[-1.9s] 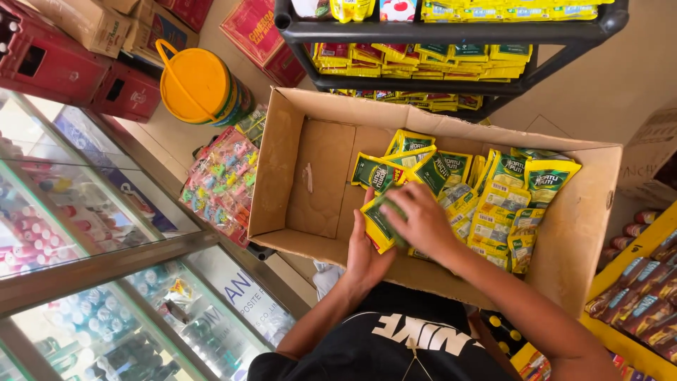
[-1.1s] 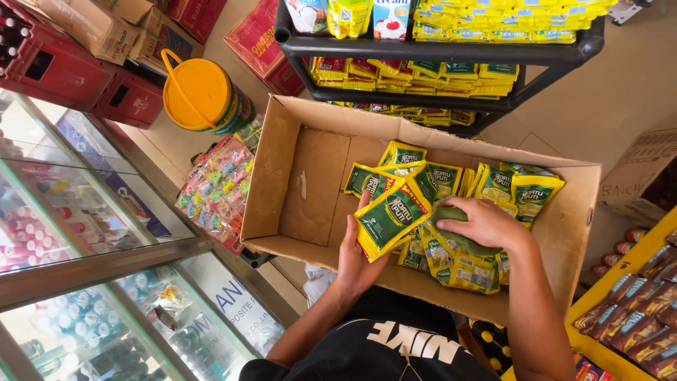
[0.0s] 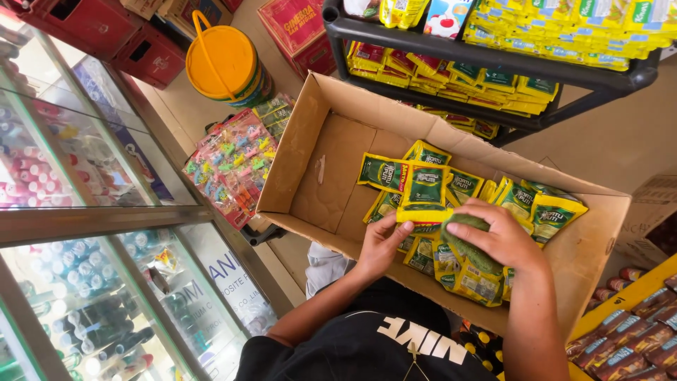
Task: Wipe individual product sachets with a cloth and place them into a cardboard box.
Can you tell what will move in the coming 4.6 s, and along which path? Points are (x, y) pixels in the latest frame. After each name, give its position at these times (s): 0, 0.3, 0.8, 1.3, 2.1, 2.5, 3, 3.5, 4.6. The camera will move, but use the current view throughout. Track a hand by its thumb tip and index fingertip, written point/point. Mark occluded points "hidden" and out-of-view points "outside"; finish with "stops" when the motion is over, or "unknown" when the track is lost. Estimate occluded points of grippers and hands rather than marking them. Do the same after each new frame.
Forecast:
green cloth: (471, 241) (427, 215) (429, 205) (466, 204) (449, 234) (451, 237) (452, 238) (440, 233) (400, 245)
strip of green-and-yellow Datu Puti sachets: (425, 196) (417, 192) (406, 194) (415, 206) (412, 207) (413, 208) (414, 210) (411, 210) (415, 204)
left hand: (413, 227)/(419, 218) (415, 238)/(427, 214) (410, 252)/(420, 209) (414, 236)/(421, 228) (408, 219)/(407, 216) (418, 220)/(414, 202) (419, 223)/(417, 219) (419, 226)/(422, 224) (385, 197)/(416, 208)
right hand: (452, 229)/(444, 219) (424, 216)/(424, 201) (418, 209)/(417, 198) (464, 184)/(466, 173) (434, 229)/(434, 213) (436, 228)/(441, 220) (438, 230)/(440, 220) (433, 229)/(426, 218) (391, 236)/(395, 231)

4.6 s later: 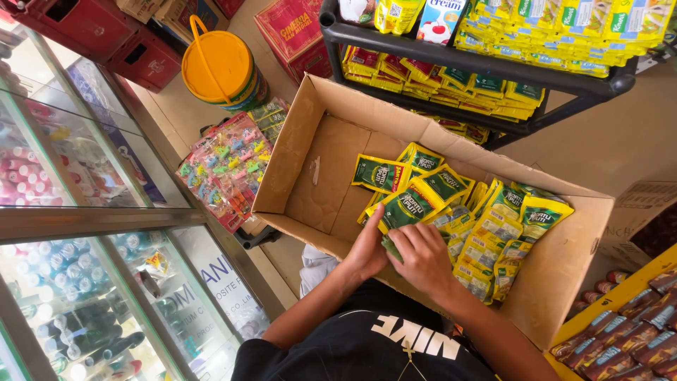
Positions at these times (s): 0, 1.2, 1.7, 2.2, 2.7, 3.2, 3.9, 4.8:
green cloth: (394, 247) (419, 210) (420, 210) (424, 209) (419, 209) (409, 219) (431, 206) (475, 232)
strip of green-and-yellow Datu Puti sachets: (408, 206) (395, 223) (397, 227) (400, 225) (393, 219) (391, 224) (402, 217) (403, 222)
left hand: (379, 200)/(409, 211) (368, 210)/(387, 190) (373, 210)/(396, 196) (379, 205)/(412, 210) (357, 204)/(400, 207) (363, 206)/(395, 197) (366, 210)/(389, 192) (360, 207)/(388, 190)
right hand: (385, 238)/(389, 232) (417, 194)/(417, 188) (415, 197)/(417, 195) (418, 194)/(422, 190) (415, 196)/(420, 190) (403, 206)/(407, 199) (426, 193)/(432, 190) (454, 222)/(451, 205)

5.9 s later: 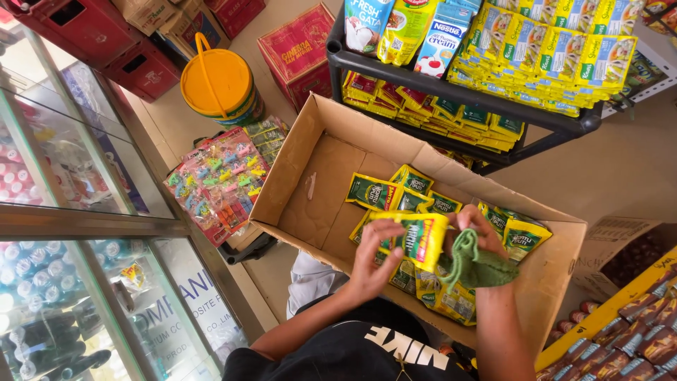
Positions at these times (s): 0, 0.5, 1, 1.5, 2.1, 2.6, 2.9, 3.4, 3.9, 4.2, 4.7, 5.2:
green cloth: (476, 265) (454, 273) (441, 275) (436, 269) (404, 256) (406, 235) (401, 249) (447, 231) (432, 260) (434, 261) (430, 265) (427, 268)
strip of green-and-yellow Datu Puti sachets: (413, 238) (404, 233) (401, 240) (404, 240) (398, 244) (395, 249) (393, 249) (402, 234) (405, 245) (406, 241) (401, 240) (399, 239)
left hand: (402, 249)/(407, 228) (411, 250)/(394, 207) (403, 250)/(402, 214) (408, 248)/(408, 215) (405, 246)/(413, 223) (404, 249)/(416, 233) (389, 260)/(405, 241) (400, 243)/(409, 221) (404, 259)/(414, 236) (407, 249)/(405, 240) stops
right hand: (471, 239)/(467, 228) (454, 251)/(437, 239) (439, 257)/(422, 246) (434, 247)/(424, 241) (400, 241)/(399, 233) (404, 235)/(403, 227) (390, 242)/(391, 232) (444, 212)/(448, 200) (417, 243)/(413, 231) (419, 250)/(413, 230) (415, 252)/(408, 234) (416, 245)/(411, 232)

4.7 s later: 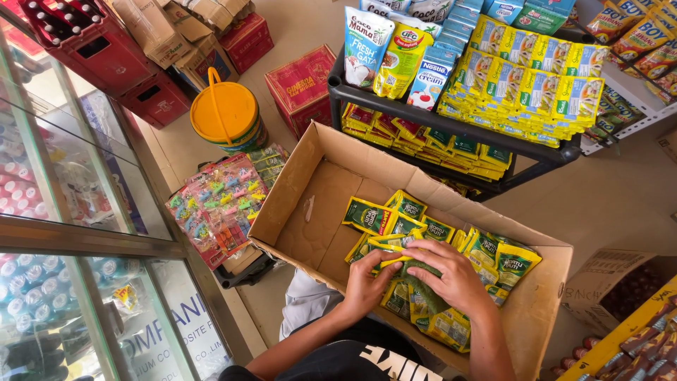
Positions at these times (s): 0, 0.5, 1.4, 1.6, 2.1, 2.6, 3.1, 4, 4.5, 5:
green cloth: (424, 284) (422, 287) (421, 287) (418, 292) (412, 296) (421, 257) (413, 246) (386, 259) (383, 262) (378, 268)
strip of green-and-yellow Datu Puti sachets: (396, 259) (394, 258) (400, 263) (397, 265) (397, 261) (396, 256) (388, 252) (378, 254) stops
left hand: (398, 265)/(400, 258) (399, 267)/(400, 260) (403, 277)/(397, 256) (395, 286)/(397, 243) (395, 287)/(397, 246) (390, 239)/(404, 222) (367, 233)/(379, 215) (365, 238)/(381, 222) stops
right hand: (410, 271)/(403, 253) (410, 265)/(405, 252) (417, 262)/(410, 260) (415, 272)/(405, 265) (406, 277)/(393, 271) (431, 246)/(442, 228) (414, 237)/(417, 226) (385, 249)/(389, 242) (379, 251)/(382, 244) (379, 253)/(380, 246)

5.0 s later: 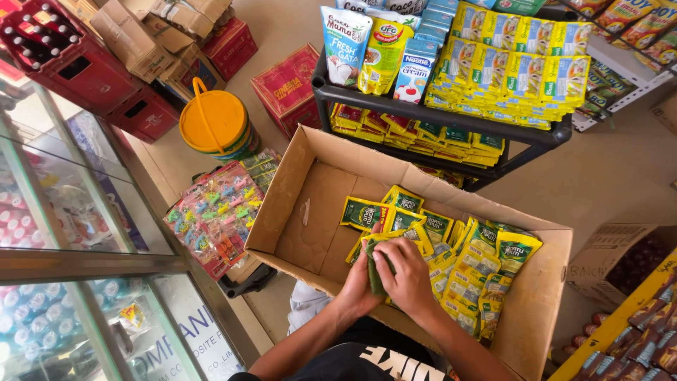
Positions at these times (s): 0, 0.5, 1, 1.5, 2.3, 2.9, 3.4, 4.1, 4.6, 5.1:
green cloth: (377, 269) (393, 260) (396, 259) (398, 259) (392, 262) (397, 254) (435, 270) (449, 275) (403, 276) (411, 275)
strip of green-and-yellow Datu Puti sachets: (372, 254) (378, 257) (384, 257) (383, 257) (379, 255) (378, 253) (389, 249) (411, 262) (386, 255) (389, 260)
left hand: (366, 240)/(380, 222) (360, 241)/(374, 221) (371, 243)/(381, 223) (369, 242)/(380, 222) (361, 237)/(371, 221) (355, 237)/(366, 219) (354, 235)/(364, 217) (400, 265)/(389, 228) (379, 256)/(388, 232) (386, 259)/(398, 240)
right hand: (376, 254)/(377, 247) (395, 241)/(399, 235) (398, 241)/(400, 236) (399, 240)/(401, 237) (390, 244)/(390, 238) (393, 237)/(396, 231) (428, 253)/(417, 234) (429, 259)/(427, 254) (392, 265)/(398, 231) (401, 260)/(400, 247)

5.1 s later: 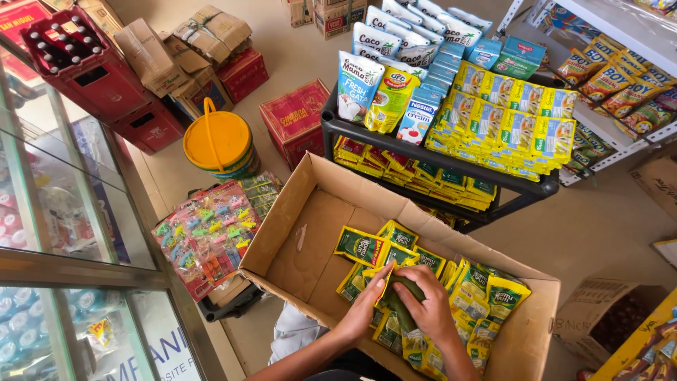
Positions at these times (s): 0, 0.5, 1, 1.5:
green cloth: (405, 301) (401, 318) (343, 347) (347, 349)
strip of green-and-yellow Datu Puti sachets: (384, 284) (384, 289) (427, 247) (421, 253)
left hand: (381, 282)/(394, 265) (381, 276)/(401, 273) (419, 225)/(440, 226) (409, 243)/(426, 224)
right hand: (396, 285)/(396, 272) (387, 307)/(380, 294) (337, 348)/(333, 335) (341, 356)/(330, 339)

